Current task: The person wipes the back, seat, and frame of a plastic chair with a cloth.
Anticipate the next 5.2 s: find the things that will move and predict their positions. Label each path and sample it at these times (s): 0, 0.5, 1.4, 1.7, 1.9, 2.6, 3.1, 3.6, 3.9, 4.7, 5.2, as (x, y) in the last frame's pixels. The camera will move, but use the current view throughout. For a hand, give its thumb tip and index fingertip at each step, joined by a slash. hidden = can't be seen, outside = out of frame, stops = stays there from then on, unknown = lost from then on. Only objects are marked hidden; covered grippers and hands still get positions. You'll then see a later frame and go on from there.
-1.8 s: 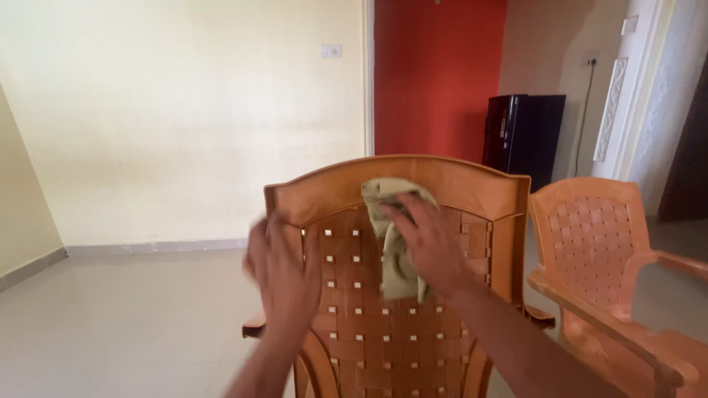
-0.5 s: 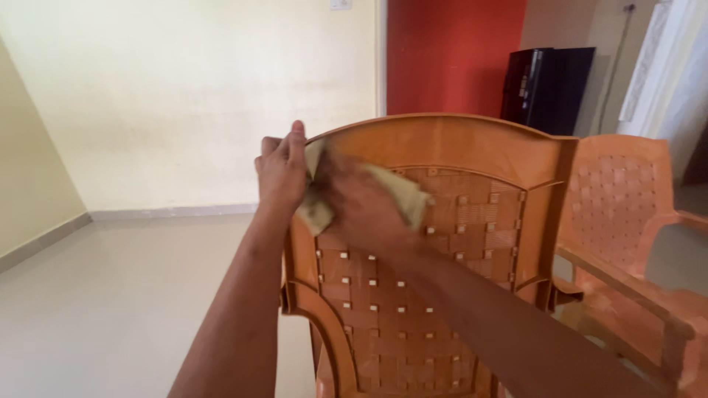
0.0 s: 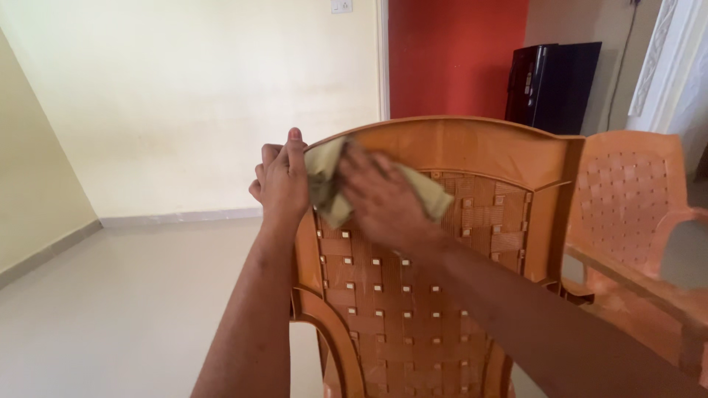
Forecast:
pale green cloth: (365, 184) (354, 195) (507, 182) (520, 187) (491, 202) (522, 187) (526, 193) (509, 199) (395, 183) (444, 163) (323, 184)
left hand: (297, 136)/(307, 149) (296, 134)/(301, 141) (296, 133)/(298, 140) (296, 136)/(298, 143) (293, 137)/(298, 145) (297, 140)/(298, 149) (301, 142)/(303, 155) (299, 142)/(302, 154) (299, 139)/(300, 150) (296, 158)/(291, 150) (290, 171)/(295, 170)
right hand: (360, 209)/(332, 181) (312, 214)/(297, 189) (504, 190)/(510, 163) (518, 205)/(532, 173) (495, 215)/(507, 175) (530, 197)/(537, 156) (543, 206)/(546, 162) (500, 206)/(510, 163) (402, 195)/(378, 167) (414, 123)/(400, 106) (265, 165)/(269, 161)

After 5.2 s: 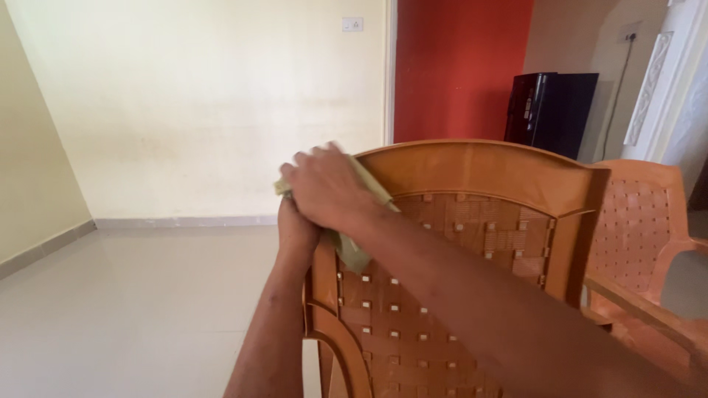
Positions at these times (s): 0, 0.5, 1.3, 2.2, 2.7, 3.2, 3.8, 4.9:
pale green cloth: (348, 205) (352, 206) (577, 205) (591, 208) (588, 215) (584, 224) (481, 180) (576, 309)
left hand: (313, 190)/(316, 188) (320, 194)/(312, 187) (250, 160)/(246, 128) (208, 151)/(203, 131) (223, 134)/(215, 121) (213, 135)/(205, 118) (540, 45)/(482, 15) (580, 281)/(585, 287)
right hand: (292, 184)/(295, 180) (335, 177)/(344, 165) (601, 178)/(595, 175) (611, 180)/(601, 184) unknown

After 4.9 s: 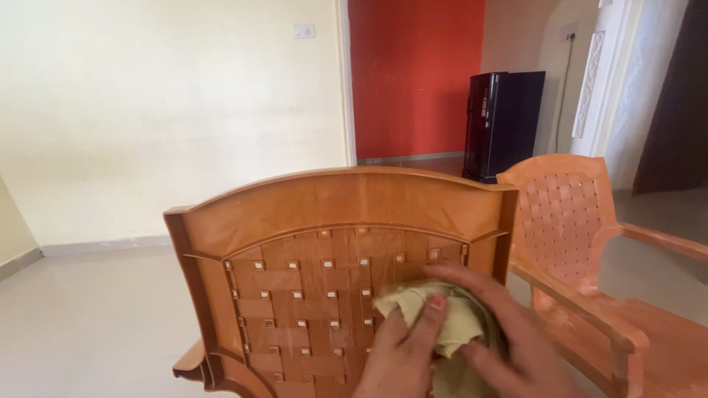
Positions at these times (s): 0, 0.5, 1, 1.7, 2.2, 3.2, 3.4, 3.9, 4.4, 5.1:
pale green cloth: (442, 326) (450, 316) (576, 272) (455, 249) (477, 233) (449, 213) (373, 203) (422, 202) (393, 191) (424, 193)
left hand: (446, 297)/(462, 299) (407, 311)/(408, 304) (392, 229)/(370, 222) (375, 197)/(343, 150) (351, 209)/(329, 157) (274, 203)/(252, 163) (271, 202)/(249, 162) (268, 201)/(249, 159) (259, 231)/(219, 168) (234, 255)/(201, 180)
right hand: (466, 347)/(441, 276) (491, 340)/(473, 316) (464, 263)/(476, 225) (423, 289)/(441, 246) (449, 262)/(463, 227) (402, 225)/(426, 198) (335, 228)/(353, 186) (396, 211)/(428, 185) (370, 227)/(376, 188) (382, 214)/(411, 189)

